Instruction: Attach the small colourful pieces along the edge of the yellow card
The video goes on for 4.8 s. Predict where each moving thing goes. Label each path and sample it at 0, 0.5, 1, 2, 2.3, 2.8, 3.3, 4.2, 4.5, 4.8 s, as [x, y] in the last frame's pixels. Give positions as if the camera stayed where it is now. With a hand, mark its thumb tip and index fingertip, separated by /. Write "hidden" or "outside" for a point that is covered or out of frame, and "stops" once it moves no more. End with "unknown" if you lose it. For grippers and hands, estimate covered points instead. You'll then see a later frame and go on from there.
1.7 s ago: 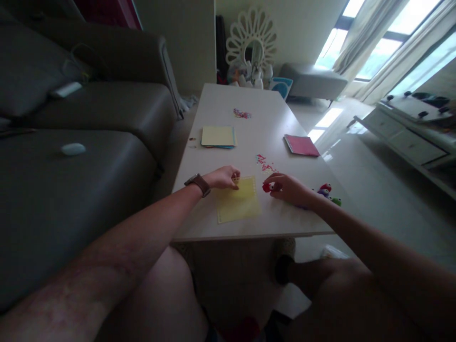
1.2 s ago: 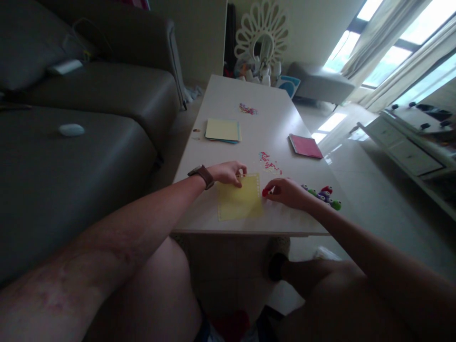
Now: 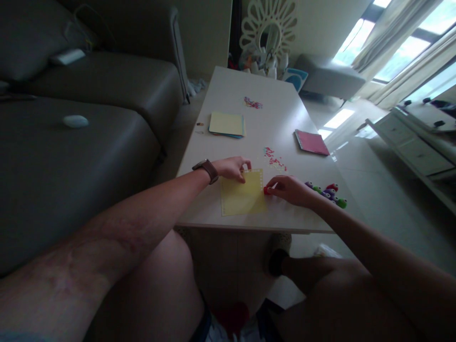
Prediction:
yellow card with punched edges: [243, 194] [242, 193] [242, 193] [242, 194] [242, 194] [242, 199] [243, 199] [250, 200] [254, 199] [249, 198]
left hand: [243, 183]/[251, 173] [243, 183]/[250, 172] [243, 183]/[251, 171] [243, 183]/[251, 170] [247, 182]/[253, 168] [254, 201]/[251, 193] [256, 201]/[252, 194] [264, 195]/[251, 194] [267, 195]/[251, 194] [253, 200]/[249, 192]

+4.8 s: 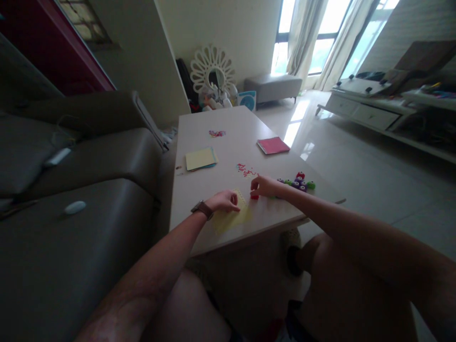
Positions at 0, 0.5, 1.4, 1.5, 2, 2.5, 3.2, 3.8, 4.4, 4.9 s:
small red paper punch: [254, 195] [262, 195] [263, 194] [263, 195] [262, 194] [262, 194] [260, 192] [242, 185] [199, 182] [201, 176]
left hand: [240, 212]/[235, 206] [235, 213]/[231, 207] [235, 213]/[230, 207] [236, 213]/[230, 207] [236, 213]/[230, 207] [236, 212]/[230, 207] [237, 211]/[232, 206] [243, 189]/[240, 183] [203, 183]/[200, 183] [209, 183]/[205, 177]
right hand: [253, 195]/[252, 193] [263, 194]/[256, 193] [263, 195]/[258, 191] [264, 195]/[258, 192] [264, 195]/[257, 192] [264, 197]/[257, 194] [261, 195]/[255, 192] [241, 190]/[238, 186] [254, 177]/[249, 175] [263, 171]/[260, 171]

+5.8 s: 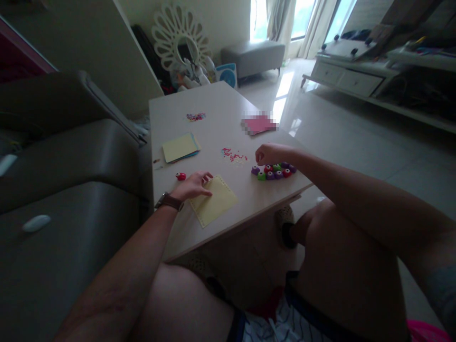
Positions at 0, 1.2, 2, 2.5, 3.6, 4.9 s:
small purple paper punch: [255, 170] [255, 170] [255, 170] [246, 178] [236, 186] [237, 188]
left hand: [212, 195]/[213, 181] [212, 195]/[214, 179] [212, 189]/[216, 173] [212, 187]/[219, 171] stops
right hand: [261, 164]/[259, 165] [271, 171]/[268, 171] [271, 176]/[268, 175] [249, 179]/[247, 178] [236, 187]/[237, 186] [237, 192]/[236, 191]

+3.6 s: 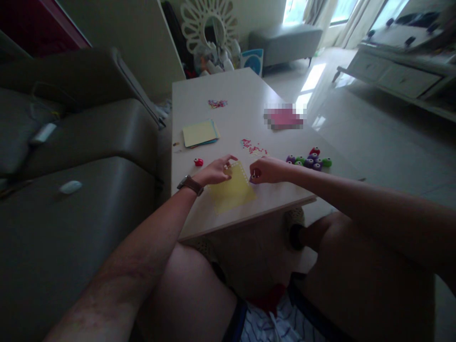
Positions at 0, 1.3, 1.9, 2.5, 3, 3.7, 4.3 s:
left hand: [231, 179]/[238, 161] [231, 178]/[237, 161] [245, 195]/[239, 191] [246, 194]/[239, 191] [252, 190]/[240, 191] [253, 193]/[239, 190] [242, 196]/[239, 190]
right hand: [253, 180]/[254, 179] [253, 185]/[252, 184] [254, 189]/[253, 187] [250, 190]/[252, 188] [251, 189]/[251, 188] [252, 188]/[251, 187] [263, 183]/[261, 181]

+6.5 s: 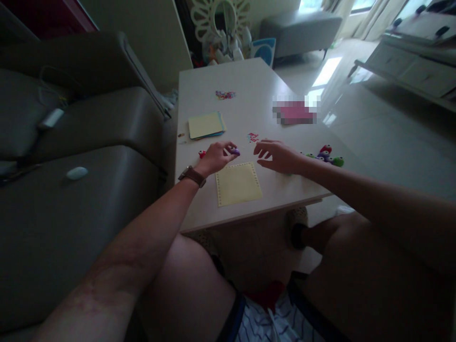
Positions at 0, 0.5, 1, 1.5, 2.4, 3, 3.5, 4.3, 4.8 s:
small purple paper punch: [234, 151] [213, 154] [210, 159] stops
small green paper punch: hidden hidden hidden [289, 170] [282, 174] [272, 176] [265, 174] [262, 178] [265, 184]
left hand: [239, 156]/[238, 150] [216, 158]/[212, 153] [211, 162]/[208, 158] [215, 160]/[212, 151] [234, 179]/[232, 166] [232, 171]/[234, 166] [232, 168]/[238, 161] [232, 168]/[238, 160] [252, 187]/[243, 183]
right hand: [259, 163]/[257, 158] [262, 165]/[258, 162] [263, 165]/[260, 165] [274, 148]/[271, 149] [285, 175]/[283, 172] [275, 179]/[269, 177] [268, 177]/[267, 173] [265, 183]/[264, 178] [263, 183]/[262, 183]

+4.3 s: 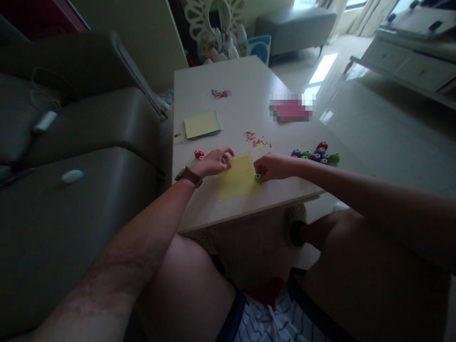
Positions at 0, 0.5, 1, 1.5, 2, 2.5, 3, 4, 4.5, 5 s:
small green paper punch: [259, 177] [261, 183] [261, 183] [259, 184] [260, 183] [264, 182] [267, 175] [274, 165] [268, 164] [259, 162]
left hand: [228, 167]/[234, 159] [249, 185]/[241, 182] [249, 188]/[242, 183] [254, 187]/[242, 183] [258, 183]/[244, 182] [258, 182]/[243, 182] [247, 188]/[240, 182] [247, 188]/[239, 182] [247, 188]/[240, 182] [254, 176]/[251, 165]
right hand: [262, 181]/[261, 177] [260, 181]/[260, 181] [260, 184]/[259, 182] [258, 185]/[258, 184] [260, 185]/[261, 179] [263, 180]/[264, 177] [269, 179]/[262, 173] [274, 168]/[269, 165] [267, 165]/[263, 162] [258, 166]/[254, 161]

